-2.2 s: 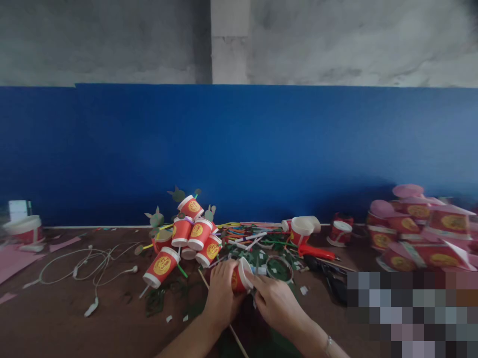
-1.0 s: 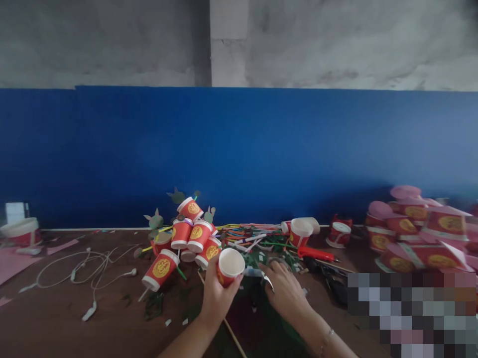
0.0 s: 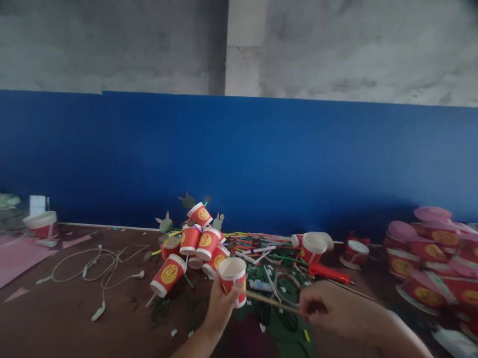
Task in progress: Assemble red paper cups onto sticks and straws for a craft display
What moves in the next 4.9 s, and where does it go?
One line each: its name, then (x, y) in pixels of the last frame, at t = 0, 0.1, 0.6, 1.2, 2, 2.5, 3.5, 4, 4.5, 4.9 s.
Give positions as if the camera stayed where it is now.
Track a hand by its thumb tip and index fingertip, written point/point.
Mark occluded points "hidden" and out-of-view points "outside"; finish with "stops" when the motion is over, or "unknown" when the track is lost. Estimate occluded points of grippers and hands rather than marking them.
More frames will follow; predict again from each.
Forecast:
red paper cup with yellow emblem: (234, 279) (237, 284) (247, 294) (246, 292) (248, 295) (242, 286) (227, 275) (237, 276) (242, 281) (243, 281)
wooden stick: (278, 304) (273, 260) (276, 269) (274, 276) (249, 287) (242, 294) (279, 274) (298, 263) (292, 325) (291, 325)
left hand: (242, 280)/(236, 265) (244, 283)/(238, 268) (248, 298)/(250, 277) (246, 295)/(250, 274) (241, 282)/(249, 281) (237, 277)/(242, 271) (234, 274)/(228, 260) (247, 287)/(233, 263) (252, 295)/(240, 270) (253, 295)/(240, 270)
right hand: (314, 312)/(305, 318) (305, 282)/(296, 286) (298, 259)/(287, 255) (292, 269)/(283, 273) (282, 276)/(259, 258) (257, 301)/(239, 284) unknown

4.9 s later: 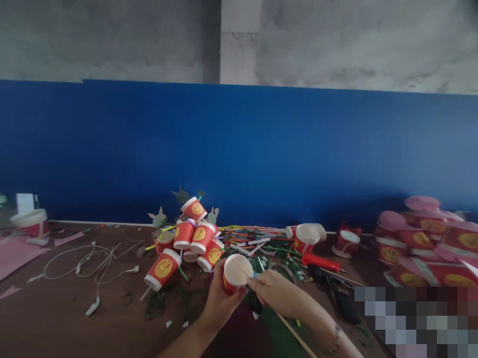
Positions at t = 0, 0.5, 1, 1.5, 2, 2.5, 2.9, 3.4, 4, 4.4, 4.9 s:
red paper cup with yellow emblem: (236, 272) (236, 274) (238, 275) (237, 275) (237, 275) (234, 274) (244, 290) (253, 297) (229, 280) (235, 282) (232, 275)
wooden stick: (279, 315) (275, 319) (273, 321) (273, 319) (273, 319) (251, 292) (247, 288) (254, 301) (269, 252) (275, 250) (306, 239)
left hand: (246, 286)/(234, 262) (246, 287)/(233, 264) (244, 289)/(233, 267) (243, 287)/(232, 264) (242, 287)/(232, 263) (237, 281)/(229, 262) (248, 303)/(237, 272) (255, 318)/(243, 273) (241, 289)/(234, 272) (243, 289)/(234, 268) (240, 284)/(229, 264)
right hand: (249, 276)/(266, 307) (247, 277)/(257, 308) (248, 278)/(255, 311) (246, 277)/(257, 310) (245, 277)/(254, 309) (244, 288)/(259, 322) (250, 313)/(278, 350) (248, 259)/(251, 272) (268, 241)/(269, 251) (278, 236)/(278, 246) (304, 228)/(302, 238)

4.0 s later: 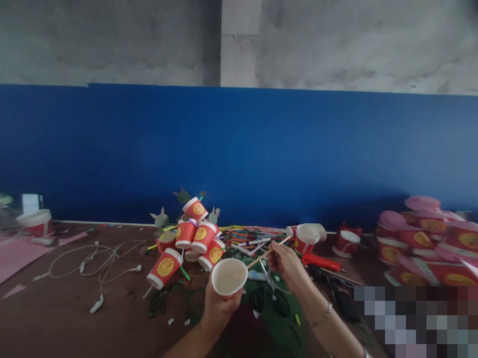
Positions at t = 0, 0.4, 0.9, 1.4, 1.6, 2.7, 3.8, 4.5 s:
red paper cup with yellow emblem: (229, 278) (235, 280) (233, 274) (236, 275) (236, 272) (245, 282) (241, 289) (219, 268)
wooden stick: (269, 252) (275, 249) (305, 238) (285, 242) (290, 241) (283, 315) (244, 285) (246, 254)
left hand: (241, 287)/(234, 271) (244, 288)/(234, 267) (241, 283)/(230, 263) (244, 285)/(230, 263) (240, 283)/(228, 261) (238, 291)/(240, 269) (249, 300)/(236, 270) (228, 272)/(216, 256)
right hand: (268, 240)/(269, 250) (278, 235)/(278, 245) (303, 228)/(302, 238) (292, 228)/(290, 239) (298, 226)/(294, 240) (246, 272)/(262, 293) (253, 255)/(257, 266) (257, 251)/(253, 255)

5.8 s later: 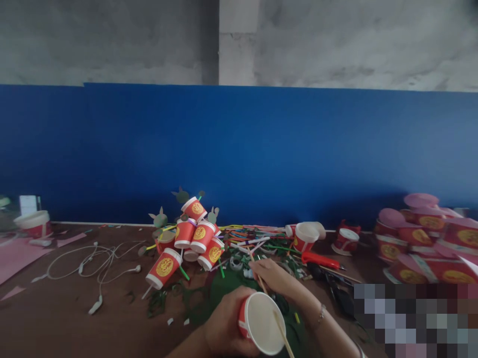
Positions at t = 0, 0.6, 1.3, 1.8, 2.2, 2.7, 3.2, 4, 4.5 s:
red paper cup with yellow emblem: (261, 322) (230, 276) (216, 267) (233, 275) (230, 268) (230, 268) (233, 269) (229, 268) (227, 265)
wooden stick: (267, 299) (243, 263) (246, 251) (282, 246) (259, 268) (236, 290) stops
black-handled scissors: (267, 290) (267, 290) (267, 290) (267, 290) (267, 290) (267, 290) (259, 292) (245, 295) outside
left hand: (262, 357)/(260, 301) (242, 292)/(228, 265) (224, 270)/(213, 256) (239, 283)/(227, 262) (238, 277)/(222, 259) (234, 271)/(230, 259) (234, 268)/(236, 265) (225, 259)/(234, 265) (221, 257)/(232, 262)
right hand: (248, 262)/(257, 282) (258, 246)/(259, 260) (266, 244)/(263, 255) (286, 237)/(282, 244) unknown

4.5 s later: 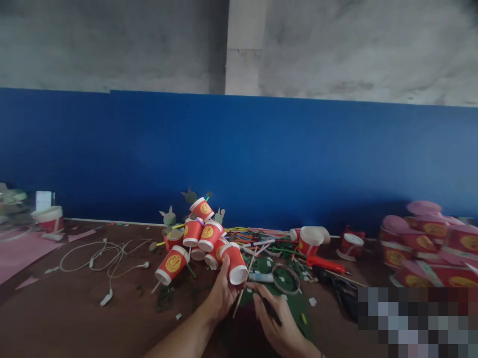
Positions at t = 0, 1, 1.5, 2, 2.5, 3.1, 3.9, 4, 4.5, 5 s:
left hand: (229, 255)/(239, 261) (231, 256)/(239, 260) (232, 257)/(240, 259) (238, 261)/(237, 261) stops
right hand: (255, 297)/(246, 285) (255, 286)/(244, 299) (254, 286)/(245, 300) (252, 289)/(245, 307) (257, 287)/(248, 302) (254, 289)/(248, 307) (254, 290)/(251, 311) (259, 285)/(251, 299) (255, 290)/(250, 308) (250, 294)/(259, 324)

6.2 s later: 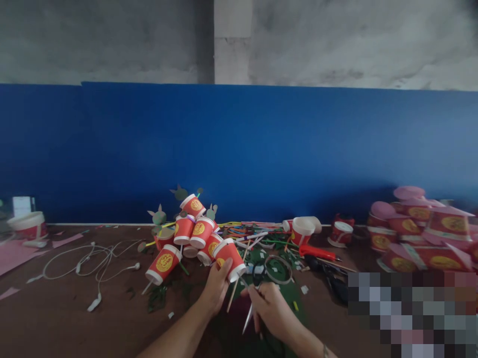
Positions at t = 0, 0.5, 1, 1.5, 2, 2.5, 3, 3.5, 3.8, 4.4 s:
black-handled scissors: (254, 299) (259, 298) (257, 297) (256, 297) (256, 299) (256, 299) (261, 296) (257, 285) (256, 296) (256, 298)
left hand: (231, 256)/(231, 257) (235, 262)/(235, 261) (229, 260)/(240, 263) (235, 263)/(241, 270) (234, 262)/(238, 270) (233, 262)/(241, 269) (235, 263)/(241, 270) stops
right hand: (243, 284)/(244, 307) (249, 280)/(241, 292) (249, 279)/(240, 293) (247, 279)/(239, 293) (248, 280)/(247, 303) (246, 281)/(242, 297) (254, 276)/(245, 289) (245, 282)/(259, 310) (248, 277)/(241, 292) (248, 280)/(248, 303)

